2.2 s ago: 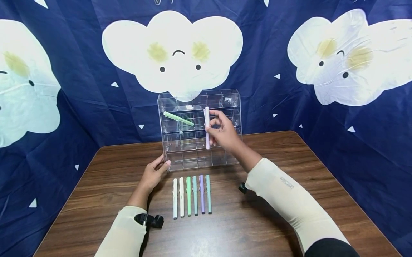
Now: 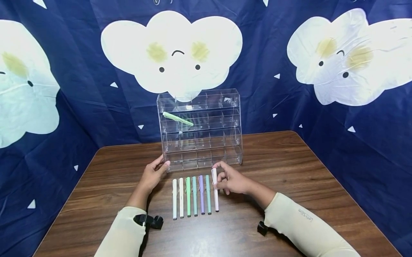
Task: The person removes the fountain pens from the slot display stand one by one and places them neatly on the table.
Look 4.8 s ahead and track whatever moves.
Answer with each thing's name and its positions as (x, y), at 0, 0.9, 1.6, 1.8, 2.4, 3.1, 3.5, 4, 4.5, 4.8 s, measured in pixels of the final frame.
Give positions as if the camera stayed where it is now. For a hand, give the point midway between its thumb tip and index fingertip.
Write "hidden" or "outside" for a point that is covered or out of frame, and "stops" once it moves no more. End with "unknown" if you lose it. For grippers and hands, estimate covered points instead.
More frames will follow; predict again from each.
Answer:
right hand: (208, 179) (206, 183) (206, 183) (205, 182) (207, 175) (204, 157) (198, 137) (186, 120) (176, 118) (174, 118)

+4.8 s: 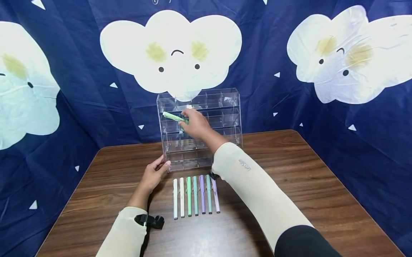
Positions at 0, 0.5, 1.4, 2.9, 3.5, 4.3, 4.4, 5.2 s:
light green fountain pen: (178, 119) (178, 119) (178, 116) (201, 116) (212, 141) (225, 173) (225, 175) (225, 184)
right hand: (174, 118) (170, 118) (170, 115) (194, 117) (206, 136) (215, 162) (215, 164) (216, 173)

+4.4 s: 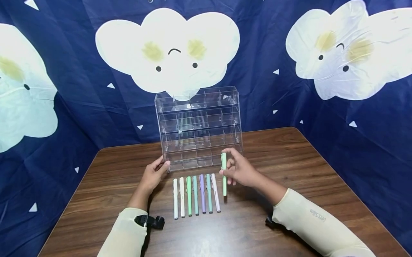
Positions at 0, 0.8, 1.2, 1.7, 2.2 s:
light green fountain pen: (225, 174) (225, 183) (224, 187) (223, 189) (223, 190)
right hand: (215, 163) (216, 172) (215, 175) (214, 178) (214, 180)

